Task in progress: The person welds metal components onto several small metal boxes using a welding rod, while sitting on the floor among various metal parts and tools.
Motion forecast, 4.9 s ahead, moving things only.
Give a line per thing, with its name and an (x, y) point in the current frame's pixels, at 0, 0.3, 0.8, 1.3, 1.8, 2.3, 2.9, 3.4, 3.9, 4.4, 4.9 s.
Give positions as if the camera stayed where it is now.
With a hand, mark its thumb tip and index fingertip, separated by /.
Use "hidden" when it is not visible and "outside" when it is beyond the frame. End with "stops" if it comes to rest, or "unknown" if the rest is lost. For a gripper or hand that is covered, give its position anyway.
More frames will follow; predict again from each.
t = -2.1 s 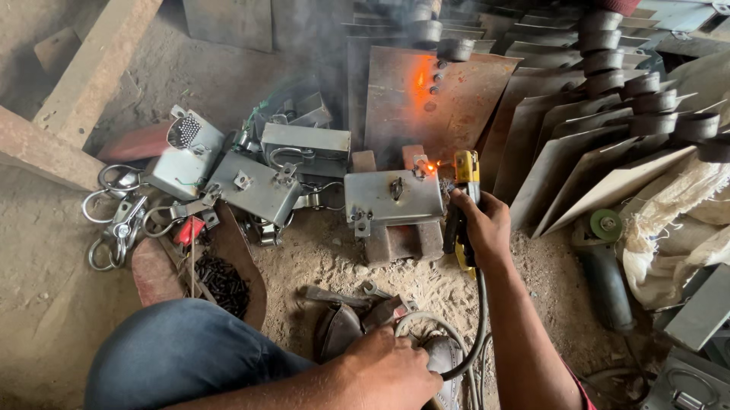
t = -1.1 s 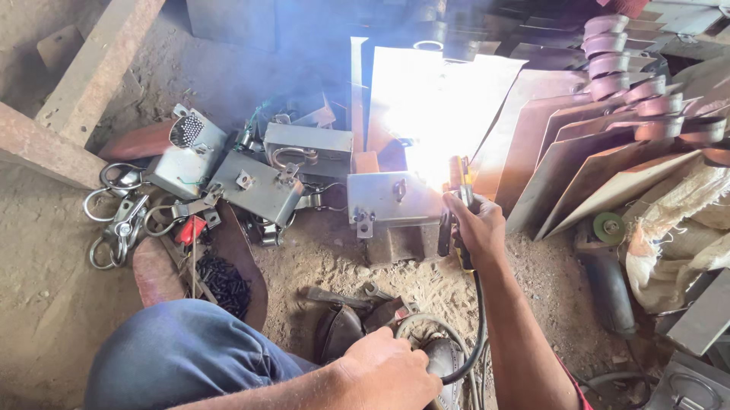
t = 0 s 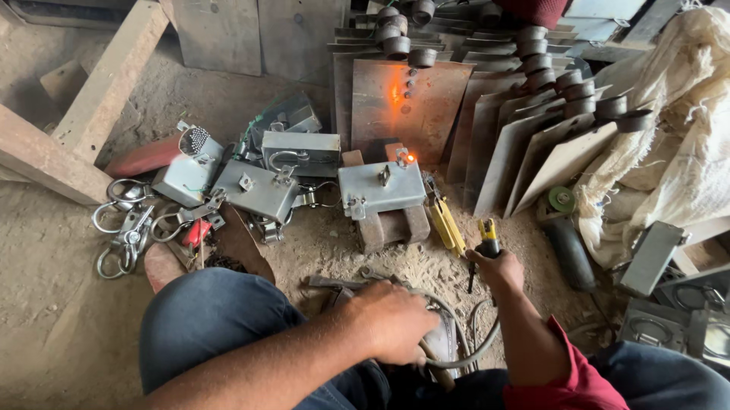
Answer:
yellow and black electrode holder: (489, 246) (487, 263) (503, 268) (512, 276) (532, 312) stops
small metal box with ring latch: (382, 187) (382, 187) (382, 187) (382, 187) (382, 187) (382, 187) (389, 189) (398, 183) (403, 167) (387, 182) (444, 286)
left hand: (418, 368)/(417, 341) (421, 372)/(415, 337) (418, 354)/(417, 318) (332, 217)/(348, 204) (333, 214)/(348, 204) (335, 161)/(326, 174) (339, 168)/(338, 184) (352, 176)/(357, 183) (409, 142)/(409, 144) (386, 159)/(386, 151) (427, 246)/(453, 210)
right hand: (466, 257)/(487, 260) (483, 280)/(502, 273) (497, 282)/(516, 282) (493, 280)/(523, 277) (576, 112)/(600, 86) (520, 289)/(512, 255) (497, 293)/(488, 255) (506, 289)/(499, 250) (497, 285)/(492, 246) (504, 266)/(497, 230) (431, 258)/(437, 243)

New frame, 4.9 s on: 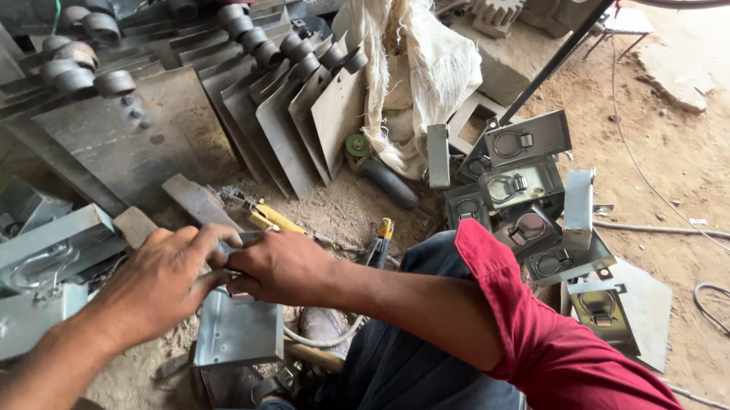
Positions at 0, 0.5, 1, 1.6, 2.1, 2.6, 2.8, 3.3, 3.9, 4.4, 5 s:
small metal box with ring latch: (241, 319) (392, 179) (493, 142) (433, 145) (416, 134) (430, 144) (426, 144) (427, 132) (468, 156) (451, 175) (424, 188)
left hand: (229, 281)/(237, 233) (160, 256)/(166, 221) (162, 262)/(161, 236) (171, 254)/(172, 228) (154, 266)/(154, 243) (157, 264)/(158, 238) (158, 261)/(161, 234) (164, 254)/(168, 227) (164, 250)/(169, 223) (174, 255)/(176, 229) (162, 282)/(163, 255)
right hand: (231, 293)/(233, 274) (398, 162)/(403, 156) (524, 133)/(522, 127) (452, 190)/(441, 171) (398, 167)/(394, 160) (400, 177)/(399, 174) (403, 175)/(407, 177) (433, 161)/(438, 151) (482, 132)/(487, 130) (514, 141)/(518, 143) (408, 221)/(411, 213)

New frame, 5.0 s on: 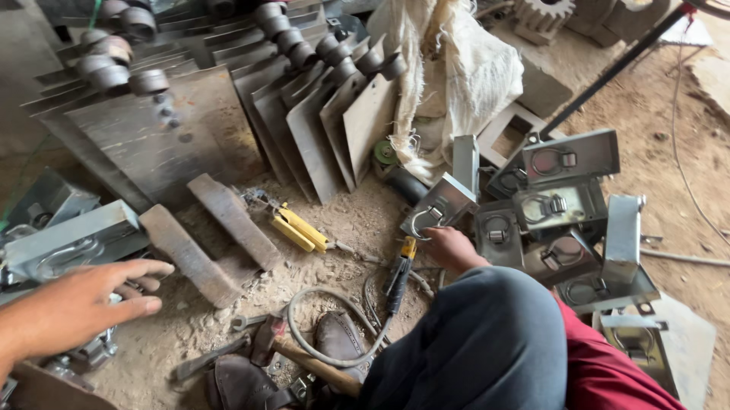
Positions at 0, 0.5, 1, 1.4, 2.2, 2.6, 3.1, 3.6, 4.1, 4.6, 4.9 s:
yellow and black electrode holder: (400, 273) (400, 273) (400, 273) (400, 273) (400, 273) (400, 273) (402, 276) (405, 226) (293, 199) (266, 226) (258, 221)
small metal box with ring latch: (438, 208) (448, 221) (534, 169) (526, 131) (498, 176) (478, 173) stops
left hand: (161, 303)/(164, 272) (146, 299)/(156, 265) (155, 294)/(163, 263) (157, 294)/(163, 265) (167, 295)/(171, 252) (187, 376)/(194, 320) (180, 376)/(180, 328) (211, 366)/(214, 310) (264, 245)/(283, 226) (252, 251)/(269, 232) (240, 242)/(260, 218)
right hand: (420, 244)/(424, 236) (448, 216)/(454, 221) (567, 154)/(567, 157) (571, 119)/(569, 117) (516, 186)/(508, 177) (447, 239)/(451, 234) (390, 285)/(396, 296) (412, 244)/(407, 245) (328, 247)/(325, 257) (423, 201)/(419, 191) (406, 200)/(428, 190)

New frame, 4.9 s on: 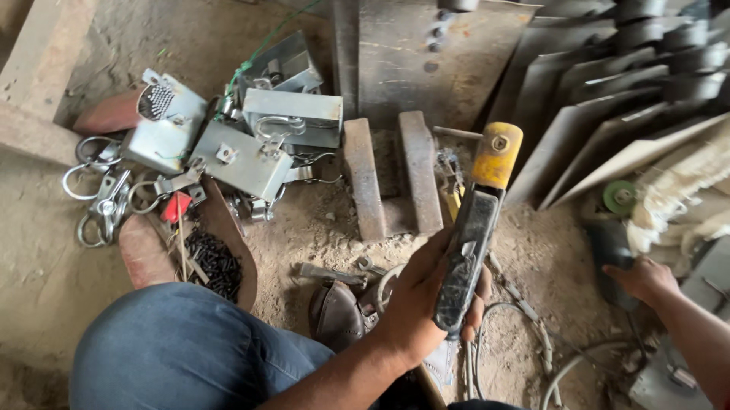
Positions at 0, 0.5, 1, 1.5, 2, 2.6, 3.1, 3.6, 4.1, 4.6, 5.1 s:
yellow and black electrode holder: (473, 228) (465, 232) (478, 234) (479, 229) (466, 227) (477, 259) (487, 284) (474, 289) (473, 281) (443, 216) (426, 199)
angle grinder with green disc: (613, 253) (611, 249) (614, 283) outside outside (657, 375) (654, 392) (622, 375) (609, 351) outside outside
left hand: (454, 249)/(483, 231) (456, 238)/(486, 251) (468, 251)/(499, 260) (453, 267)/(476, 275) (451, 263)/(471, 265) (520, 373)/(477, 289) (523, 401)/(496, 304) (513, 389)/(493, 306) (514, 377)/(488, 300) (467, 273)/(460, 247) (402, 225)/(431, 214)
right hand: (597, 264)/(633, 269) (589, 268)/(644, 254) (605, 301)/(627, 303) outside/(693, 268) outside/(662, 255) (614, 289)/(607, 254) (620, 288)/(564, 233) (661, 286)/(561, 236) (652, 275)/(556, 234) (655, 316)/(590, 258) (575, 396)/(546, 330)

